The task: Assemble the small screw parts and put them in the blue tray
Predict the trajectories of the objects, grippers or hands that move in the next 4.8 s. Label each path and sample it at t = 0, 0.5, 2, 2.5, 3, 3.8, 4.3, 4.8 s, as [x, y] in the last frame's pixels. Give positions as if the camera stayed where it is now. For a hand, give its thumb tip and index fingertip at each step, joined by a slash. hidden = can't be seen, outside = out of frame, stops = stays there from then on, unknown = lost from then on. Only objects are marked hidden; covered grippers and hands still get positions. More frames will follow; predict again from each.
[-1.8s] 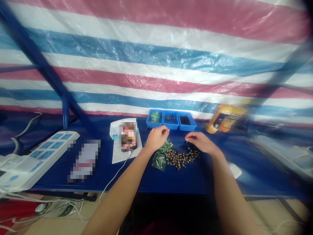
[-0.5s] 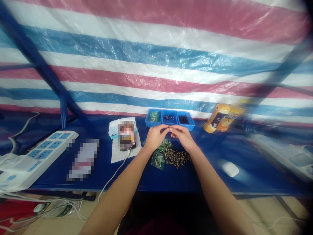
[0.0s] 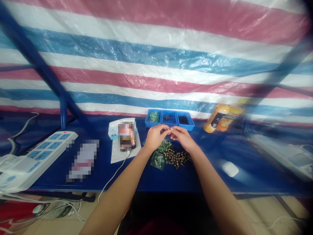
right hand: [171, 129]/[169, 132] [174, 125]/[173, 126] [191, 152]/[186, 149] [192, 152]/[186, 149] [193, 150]/[188, 147] [170, 129]/[170, 127] [170, 132]/[169, 131] [172, 131]/[172, 129]

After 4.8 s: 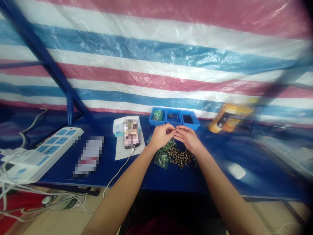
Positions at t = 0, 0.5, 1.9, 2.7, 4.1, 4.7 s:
handful of small brass and black screws: hidden hidden hidden hidden [190, 142] [168, 131]
left hand: [174, 132]/[175, 131] [171, 129]/[173, 129] [171, 128]/[173, 129] [170, 127]/[172, 129] [173, 127]/[174, 128] [167, 125]/[168, 131]
right hand: [176, 129]/[177, 128] [178, 127]/[183, 134] [178, 127]/[178, 124] [184, 164]/[191, 152] [186, 139]/[187, 145] [166, 129]/[167, 133]

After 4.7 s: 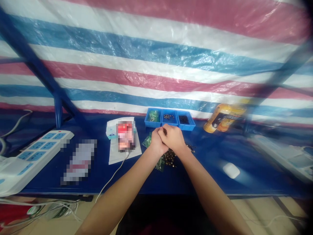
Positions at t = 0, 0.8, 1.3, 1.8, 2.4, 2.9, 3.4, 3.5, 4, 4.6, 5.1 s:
handful of small brass and black screws: [164, 132] [165, 138] [165, 140] [158, 136] [160, 136] [159, 135] [159, 135] [159, 134] [158, 136] [159, 136] [160, 137]
left hand: [163, 126]/[165, 132] [164, 131]/[163, 132] [164, 132]/[164, 130] [160, 128]/[163, 125] [160, 127]/[165, 125] [158, 127]/[162, 124] [157, 126]/[163, 123] [157, 126]/[163, 123] [157, 126]/[163, 124] [158, 127]/[163, 125] [160, 127]/[165, 126]
right hand: [162, 130]/[163, 135] [169, 124]/[162, 130] [171, 121]/[161, 125] [164, 139]/[162, 137] [165, 137]/[163, 136] [165, 138]/[163, 137] [163, 139]/[163, 136] [162, 139]/[161, 133] [162, 137]/[158, 138] [168, 130]/[165, 130] [171, 129]/[173, 132]

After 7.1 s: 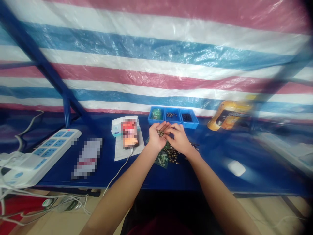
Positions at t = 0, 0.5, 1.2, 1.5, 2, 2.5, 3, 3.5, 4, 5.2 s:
right hand: [165, 135]/[164, 135] [171, 127]/[170, 125] [174, 123]/[173, 124] [177, 121]/[178, 131] [167, 133]/[165, 128] [166, 136]/[163, 131] [167, 134]/[164, 131] [170, 130]/[169, 129] [177, 123]/[178, 121] [174, 128]/[174, 126]

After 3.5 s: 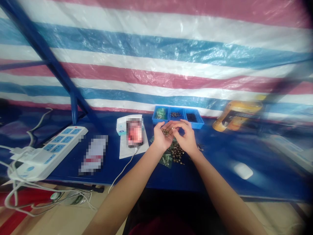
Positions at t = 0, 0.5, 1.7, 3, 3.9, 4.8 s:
right hand: [174, 129]/[173, 129] [182, 122]/[183, 121] [178, 128]/[178, 125] [181, 124]/[180, 123] [180, 125]/[179, 126] [183, 121]/[188, 132]

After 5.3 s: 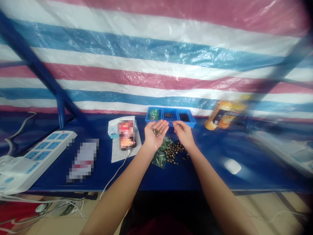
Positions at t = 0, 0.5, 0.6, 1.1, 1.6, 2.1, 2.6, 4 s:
right hand: [174, 123]/[172, 124] [163, 135]/[161, 133] [163, 135]/[161, 134] [166, 131]/[165, 132] [180, 121]/[182, 132] [178, 120]/[178, 124] [165, 132]/[163, 128] [171, 125]/[170, 123]

